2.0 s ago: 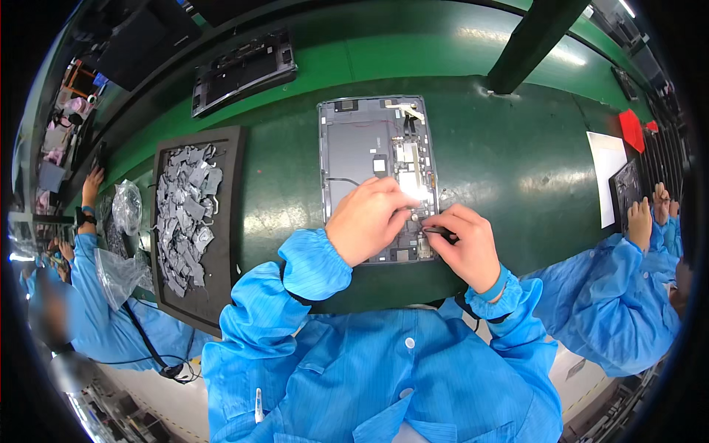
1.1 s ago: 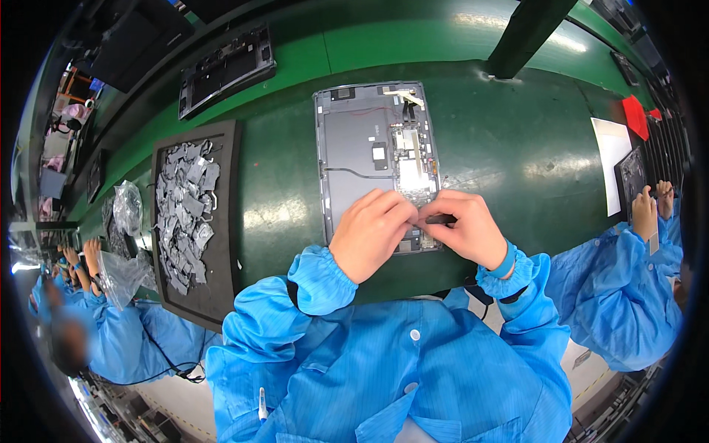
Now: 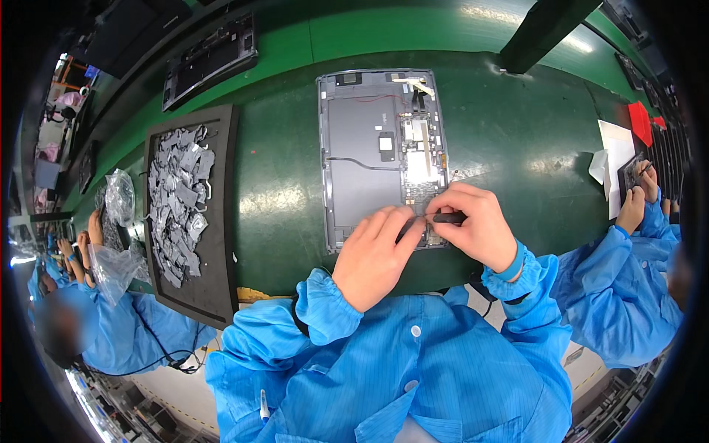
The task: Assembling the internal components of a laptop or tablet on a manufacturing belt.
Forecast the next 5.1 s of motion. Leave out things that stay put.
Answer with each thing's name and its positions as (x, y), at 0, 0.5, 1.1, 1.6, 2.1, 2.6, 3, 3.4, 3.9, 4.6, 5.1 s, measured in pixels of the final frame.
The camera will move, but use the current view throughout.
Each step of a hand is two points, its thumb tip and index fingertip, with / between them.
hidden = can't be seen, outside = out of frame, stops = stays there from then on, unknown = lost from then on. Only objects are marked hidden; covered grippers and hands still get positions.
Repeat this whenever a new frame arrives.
open gray tablet chassis: (382, 157) (382, 157) (382, 157) (382, 157) (382, 157) (382, 157) (382, 157) (385, 160) (396, 172) (391, 174) (389, 175)
black tweezers: (446, 218) (466, 209) (459, 206) (459, 207) (466, 206) (464, 209) (466, 194) (468, 181) (484, 186) (473, 182) (458, 130)
left hand: (403, 244)/(420, 222) (399, 240)/(423, 217) (402, 237)/(428, 214) (412, 242)/(428, 215) (414, 251)/(423, 214) (412, 251)/(418, 219) (412, 249)/(417, 216) (343, 208)/(331, 172) (323, 214)/(313, 185) (215, 178)/(202, 159) (198, 167)/(188, 151)
right hand: (439, 224)/(432, 210) (450, 211)/(453, 199) (444, 209)/(449, 197) (444, 210)/(450, 195) (460, 208)/(460, 197) (453, 220)/(446, 209) (455, 221)/(440, 212) (465, 190)/(463, 168) (459, 183)/(458, 184) (458, 179)/(458, 177) (445, 133)/(449, 125)

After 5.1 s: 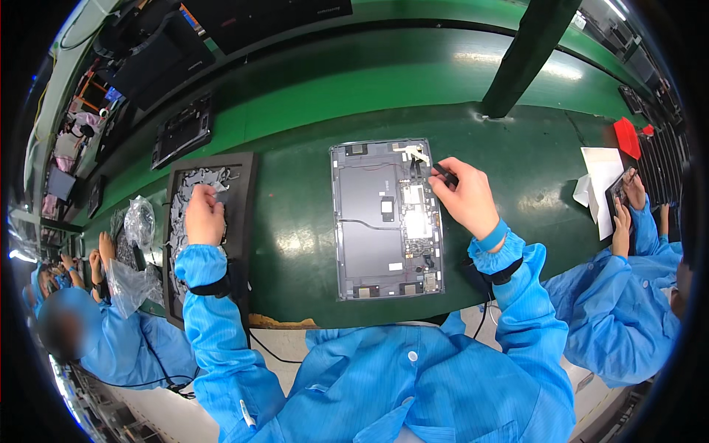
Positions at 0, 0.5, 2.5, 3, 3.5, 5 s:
black tweezers: (445, 175) (469, 165) (466, 180) (470, 179) stops
small gray cover piece: (219, 197) (399, 168) (415, 163) stops
left hand: (218, 206)/(210, 190) (392, 174)/(396, 152) (423, 195)/(420, 187) (417, 196)/(415, 182) (419, 196)/(415, 187) (419, 198)/(430, 183)
right hand: (433, 179)/(438, 172) (462, 156)/(449, 162) (454, 179)/(451, 176) (457, 177)/(455, 175) (455, 176)/(454, 175) (457, 175)/(460, 173)

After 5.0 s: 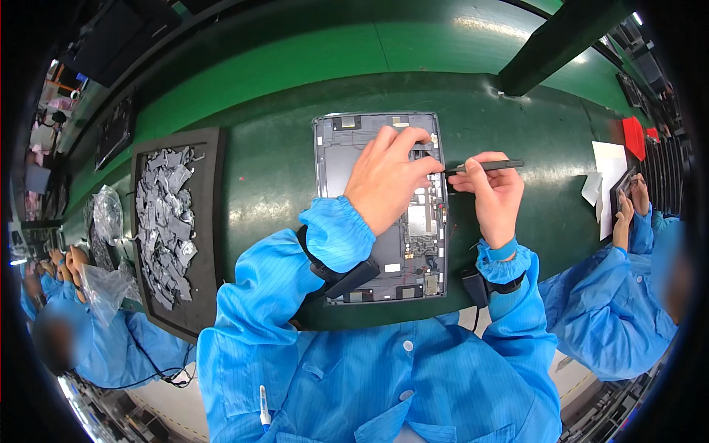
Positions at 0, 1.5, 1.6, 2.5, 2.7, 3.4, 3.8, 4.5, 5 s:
open gray tablet chassis: (380, 207) (380, 207) (380, 207) (379, 204) (371, 176) (290, 33) (242, 38) stops
black tweezers: (485, 166) (461, 181) (459, 180) (457, 197) (473, 182) (457, 165) (442, 156) (448, 161) (448, 159)
small gray cover piece: (419, 140) (420, 137) (418, 138) (418, 127) (410, 99) hidden hidden hidden hidden
left hand: (420, 183)/(436, 167) (421, 183)/(432, 166) (421, 183)/(431, 166) (334, 186)/(317, 185) (318, 137)/(309, 135) (289, 46)/(296, 48) (429, 336)/(443, 333) (465, 398)/(446, 408) (525, 439)/(510, 435)
right hand: (467, 160)/(470, 156) (460, 182)/(452, 171) (458, 182)/(451, 172) (442, 193)/(439, 189) (452, 174)/(440, 174) (442, 164)/(443, 154) (434, 154)/(438, 148) stops

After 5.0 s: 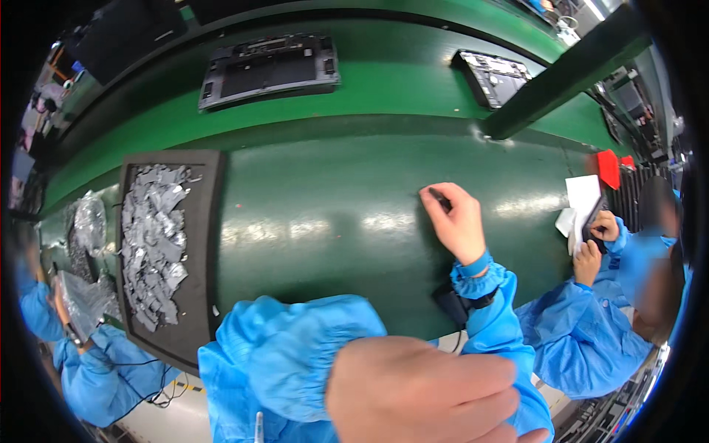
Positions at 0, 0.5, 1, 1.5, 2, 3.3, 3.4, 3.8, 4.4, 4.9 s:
open gray tablet chassis: (495, 79) (495, 79) (495, 79) (495, 79) (486, 73) (396, 245) (393, 240) (387, 236) (383, 234) (383, 229)
black tweezers: (440, 198) (437, 198) (432, 196) (427, 199) (430, 202) (455, 284) (445, 291) (430, 295) (437, 300) (443, 296)
left hand: (533, 422)/(523, 417) (420, 439)/(398, 440) (381, 127)/(401, 125) (451, 87)/(437, 91) (446, 72)/(430, 65) (393, 150)/(399, 145) (409, 194)/(415, 189) (394, 285)/(400, 278) (399, 309)/(420, 289) (402, 312)/(420, 289)
right hand: (428, 195)/(430, 189) (425, 195)/(427, 191) (423, 194)/(426, 189) (421, 199)/(422, 193) (425, 204)/(423, 196) (444, 285)/(441, 276) (438, 292)/(433, 283) (435, 295)/(428, 289) (438, 289)/(429, 285) (437, 289)/(430, 283)

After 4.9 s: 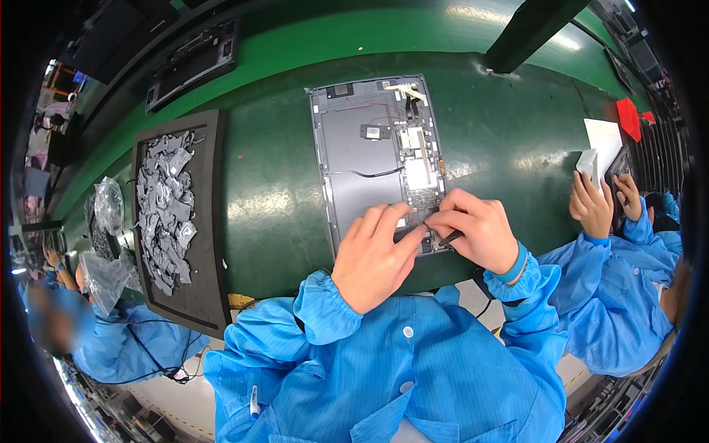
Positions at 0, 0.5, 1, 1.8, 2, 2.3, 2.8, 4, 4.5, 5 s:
black tweezers: (450, 236) (447, 228) (471, 226) (468, 223) (472, 208) (457, 218) hidden (465, 171) (461, 176) (469, 154)
left hand: (407, 254)/(423, 227) (405, 252)/(424, 225) (402, 249)/(425, 224) (409, 251)/(429, 223) (409, 250)/(427, 218) (406, 251)/(418, 214) (406, 250)/(417, 215) (242, 225)/(237, 209) (164, 229)/(162, 226) (131, 236)/(135, 236)
right hand: (444, 229)/(434, 221) (441, 231)/(434, 218) (453, 219)/(458, 211) (451, 219)/(457, 206) (463, 213)/(469, 202) (459, 223)/(454, 212) (458, 225)/(448, 218) (466, 178)/(464, 168) (463, 183)/(461, 173) (461, 157)/(464, 142)

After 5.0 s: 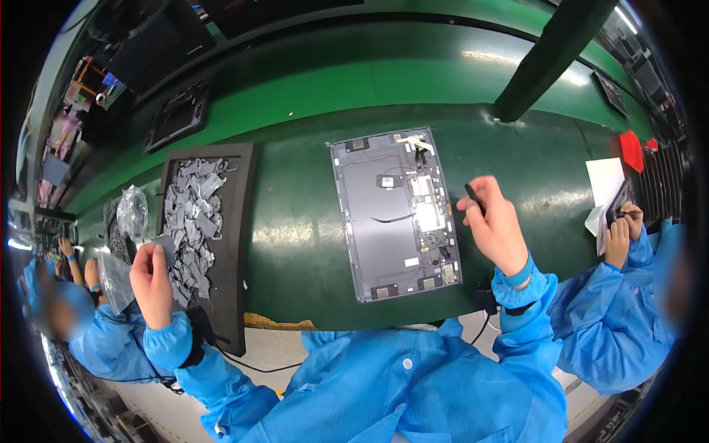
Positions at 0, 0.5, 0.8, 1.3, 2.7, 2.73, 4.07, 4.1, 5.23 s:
black tweezers: (474, 198) (457, 172) (475, 174) stops
small gray cover piece: (163, 248) (369, 175) (415, 147) stops
left hand: (159, 246)/(162, 246) (362, 173)/(368, 157) (412, 154)/(415, 136) (411, 156)/(415, 138) (426, 184)/(426, 176) (426, 184)/(426, 176) (422, 179)/(421, 175) stops
right hand: (466, 201)/(469, 187) (444, 173)/(447, 178) (484, 153)/(465, 162) (468, 164)/(463, 164) (465, 164)/(464, 166) stops

